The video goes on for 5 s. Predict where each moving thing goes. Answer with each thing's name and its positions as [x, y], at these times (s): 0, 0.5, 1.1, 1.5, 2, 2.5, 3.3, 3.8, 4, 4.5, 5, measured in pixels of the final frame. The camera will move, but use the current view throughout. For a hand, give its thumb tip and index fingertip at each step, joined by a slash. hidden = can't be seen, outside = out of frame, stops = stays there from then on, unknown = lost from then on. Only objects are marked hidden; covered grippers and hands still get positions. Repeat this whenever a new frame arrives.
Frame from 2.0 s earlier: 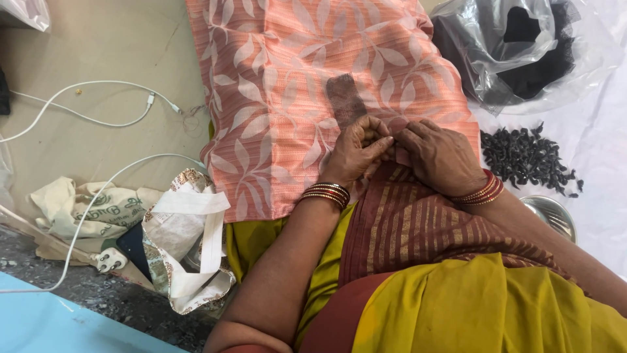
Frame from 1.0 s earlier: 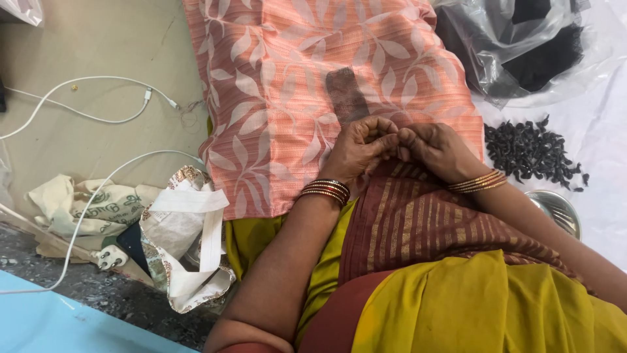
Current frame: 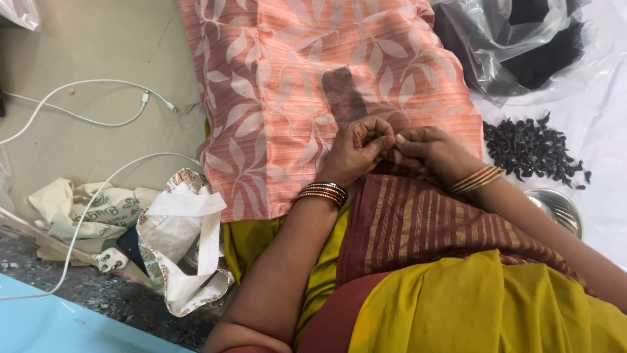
right hand: [397, 143]/[396, 153] [400, 148]/[398, 139] [407, 149]/[408, 152] [407, 139]/[409, 115] [395, 154]/[397, 133] [407, 137]/[419, 155] [401, 141]/[395, 131] [402, 144]/[400, 134] [404, 140]/[402, 136] [401, 140]/[402, 133] [396, 150]/[393, 124]

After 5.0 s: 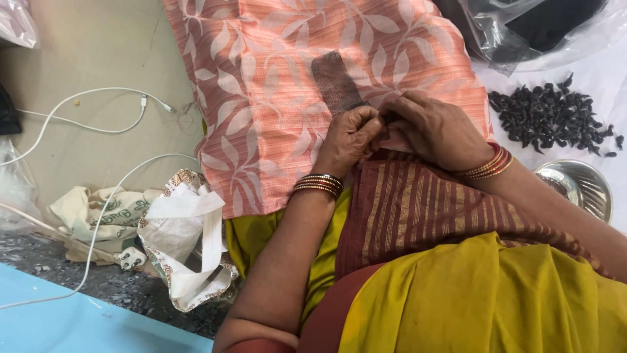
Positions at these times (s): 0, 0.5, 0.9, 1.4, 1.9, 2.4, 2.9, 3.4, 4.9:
small twisted black mesh bundle: [384, 117] [386, 120] [378, 119] [384, 120] [381, 123] [382, 120] [381, 127] [368, 128] [398, 151]
left hand: [383, 120]/[383, 127] [386, 122]/[384, 133] [375, 118]/[376, 129] [389, 121]/[387, 129] [378, 124]/[382, 135] [379, 124]/[386, 135] [386, 132]/[382, 137] [371, 129]/[361, 151] [410, 165]/[402, 163]
right hand: [393, 131]/[387, 104] [394, 125]/[403, 126] [384, 136]/[388, 114] [389, 122]/[385, 139] [381, 137]/[396, 132] [390, 112]/[403, 137] [387, 123]/[395, 147] [376, 150]/[381, 128] [393, 148]/[408, 168]

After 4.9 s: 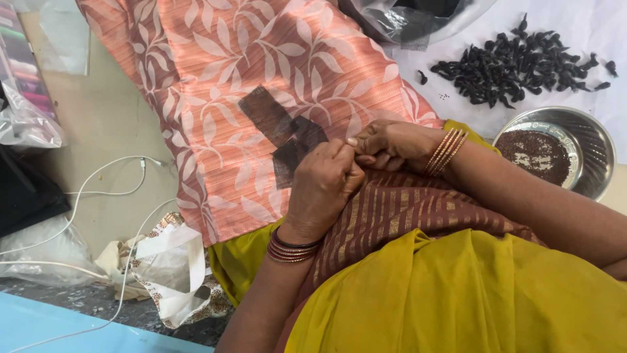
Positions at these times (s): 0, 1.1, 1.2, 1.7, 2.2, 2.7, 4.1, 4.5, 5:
small twisted black mesh bundle: [352, 148] [343, 155] [345, 154] [354, 159] [357, 122] [342, 138] [346, 144] [353, 159] [352, 153]
left hand: [364, 160]/[355, 160] [352, 161]/[335, 173] [352, 158]/[340, 172] [355, 167]/[344, 172] [337, 142]/[339, 135] [336, 142]/[335, 135] [330, 146]/[335, 140] [333, 147]/[342, 140] [342, 155]/[347, 143]
right hand: [350, 145]/[371, 160] [343, 153]/[358, 168] [343, 153]/[358, 168] [348, 165]/[357, 174] [361, 113]/[357, 136] [350, 127]/[343, 119] [361, 139]/[356, 130] [366, 145]/[364, 143] [363, 150]/[357, 145]

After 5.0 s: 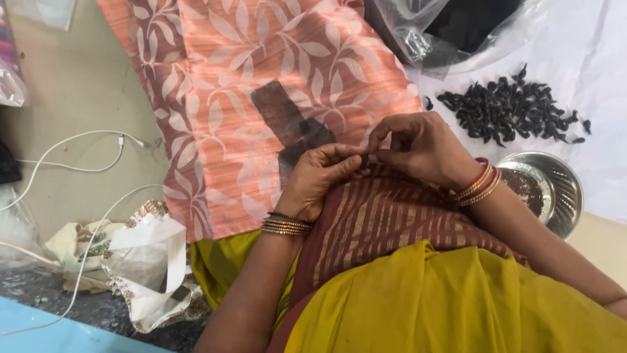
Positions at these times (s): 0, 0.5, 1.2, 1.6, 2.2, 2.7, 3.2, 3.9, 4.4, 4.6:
small twisted black mesh bundle: [365, 160] [364, 160] [358, 161] [356, 162] [559, 120] hidden hidden hidden hidden hidden
black mesh square: [316, 131] [316, 131] [316, 131] [316, 131] [316, 131] [316, 131] [325, 119] [321, 132] [319, 141] [314, 151]
left hand: [355, 160]/[360, 149] [355, 162]/[358, 155] [352, 161]/[351, 161] [350, 165]/[350, 161] [281, 139]/[281, 137] [257, 129]/[257, 122] [275, 130]/[276, 124] [308, 137]/[309, 138] [316, 145]/[307, 137] [317, 147]/[310, 133]
right hand: [378, 158]/[372, 152] [372, 160]/[368, 152] [369, 166]/[374, 160] [363, 164]/[365, 170] [549, 122]/[559, 128] [385, 111]/[384, 109] [324, 133]/[326, 119] [324, 135]/[310, 121] [331, 134]/[324, 127] [353, 132]/[348, 121]

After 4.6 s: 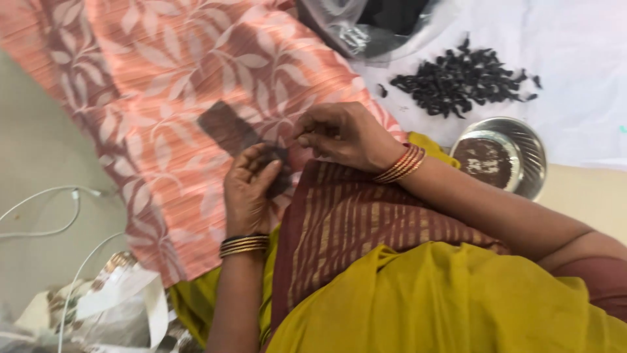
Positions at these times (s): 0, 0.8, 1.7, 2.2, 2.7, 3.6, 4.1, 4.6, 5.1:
black mesh square: [275, 167] [285, 170] [303, 165] [304, 170] [307, 168] [306, 167] [301, 164] stops
left hand: [277, 162]/[267, 150] [281, 156]/[273, 149] [300, 159]/[299, 148] [310, 164]/[308, 156] [298, 151]/[311, 150] [310, 168]/[318, 149] [302, 165]/[310, 147] stops
right hand: [306, 142]/[298, 132] [483, 121]/[479, 117] [475, 146]/[481, 133] [473, 151]/[477, 143] [428, 123]/[431, 115] [311, 151]/[305, 141] [316, 144]/[298, 140] [307, 152]/[295, 144] [312, 159]/[289, 153]

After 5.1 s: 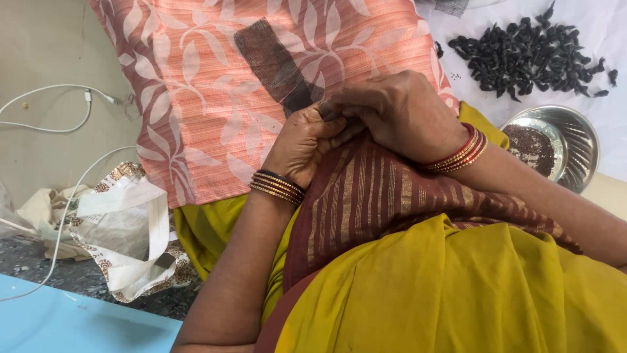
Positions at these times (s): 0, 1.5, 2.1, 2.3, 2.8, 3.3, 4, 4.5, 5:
black mesh square: [335, 116] [346, 110] [349, 114] [350, 112] [355, 111] stops
left hand: [342, 117]/[351, 102] [344, 114]/[356, 98] [345, 115]/[356, 101] [345, 115]/[357, 102] [345, 114]/[356, 109] [344, 112]/[354, 107] [347, 114]/[351, 115] [350, 121]/[358, 111] [345, 117]/[352, 116]
right hand: [359, 111]/[337, 98] [358, 93]/[359, 72] [360, 93]/[364, 84] [361, 94]/[364, 86] [366, 92]/[368, 84] [385, 111]/[370, 85] [382, 118]/[361, 87] [383, 109]/[363, 90] [419, 87]/[411, 75]

